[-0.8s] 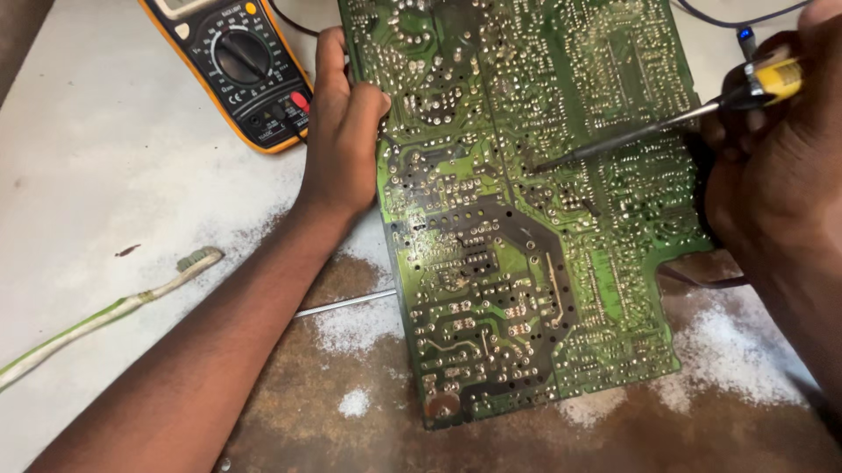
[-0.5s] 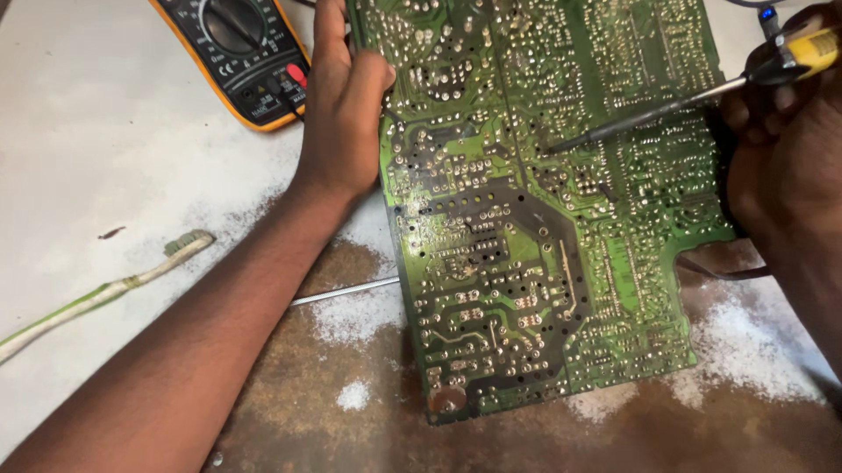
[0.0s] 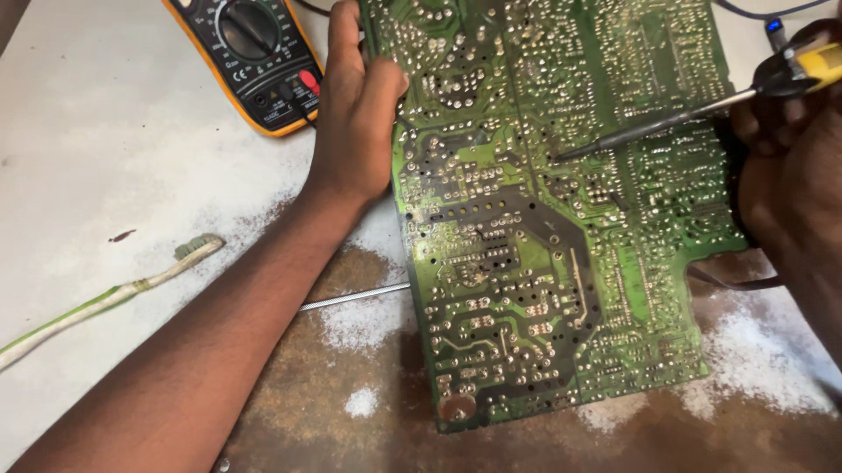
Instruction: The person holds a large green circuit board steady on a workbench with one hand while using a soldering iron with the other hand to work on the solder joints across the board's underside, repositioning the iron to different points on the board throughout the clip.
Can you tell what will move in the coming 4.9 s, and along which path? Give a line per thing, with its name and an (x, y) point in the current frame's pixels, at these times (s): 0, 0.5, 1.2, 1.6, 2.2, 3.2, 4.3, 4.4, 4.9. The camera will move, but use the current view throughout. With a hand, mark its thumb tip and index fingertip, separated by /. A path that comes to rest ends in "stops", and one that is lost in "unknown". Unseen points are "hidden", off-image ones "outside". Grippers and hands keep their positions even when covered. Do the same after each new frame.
yellow and black soldering iron: (743, 95) (733, 100) (728, 99) (644, 62) (770, 64) (722, 88) (726, 90) (734, 83) (729, 90)
large green circuit board: (553, 189) (534, 187) (541, 191) stops
left hand: (393, 75)/(392, 7) (385, 71)/(390, 33) (386, 70)/(392, 28) (387, 76)/(391, 27) (387, 70)/(390, 32) (388, 71)/(399, 34) (388, 72)/(400, 28) (389, 66)/(396, 41) (386, 69)/(391, 33)
right hand: outside/(797, 116) outside/(828, 62) (821, 46)/(792, 55) outside/(718, 26) outside/(813, 96) outside/(785, 113) outside/(792, 101) outside/(801, 97) outside/(789, 113)

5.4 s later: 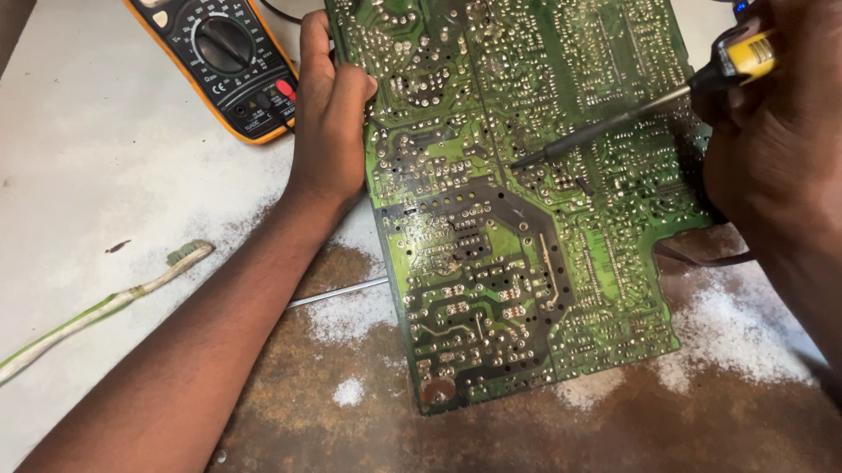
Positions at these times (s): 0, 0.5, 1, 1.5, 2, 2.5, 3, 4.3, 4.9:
yellow and black soldering iron: (684, 91) (703, 74) (712, 69) (692, 75) (688, 66) (699, 86) (699, 85) (641, 66) (703, 51)
left hand: (360, 79)/(368, 51) (366, 69)/(366, 33) (369, 79)/(365, 11) (362, 72)/(363, 40) (363, 79)/(381, 63) (362, 72)/(366, 37) (364, 72)/(367, 39) (362, 70)/(366, 31) (359, 74)/(362, 45)
right hand: (808, 18)/(763, 95) (812, 17)/(765, 81) (813, 39)/(765, 99) outside/(761, 65) outside/(746, 51) (820, 18)/(767, 48) (789, 28)/(752, 37) outside/(707, 3) outside/(763, 39)

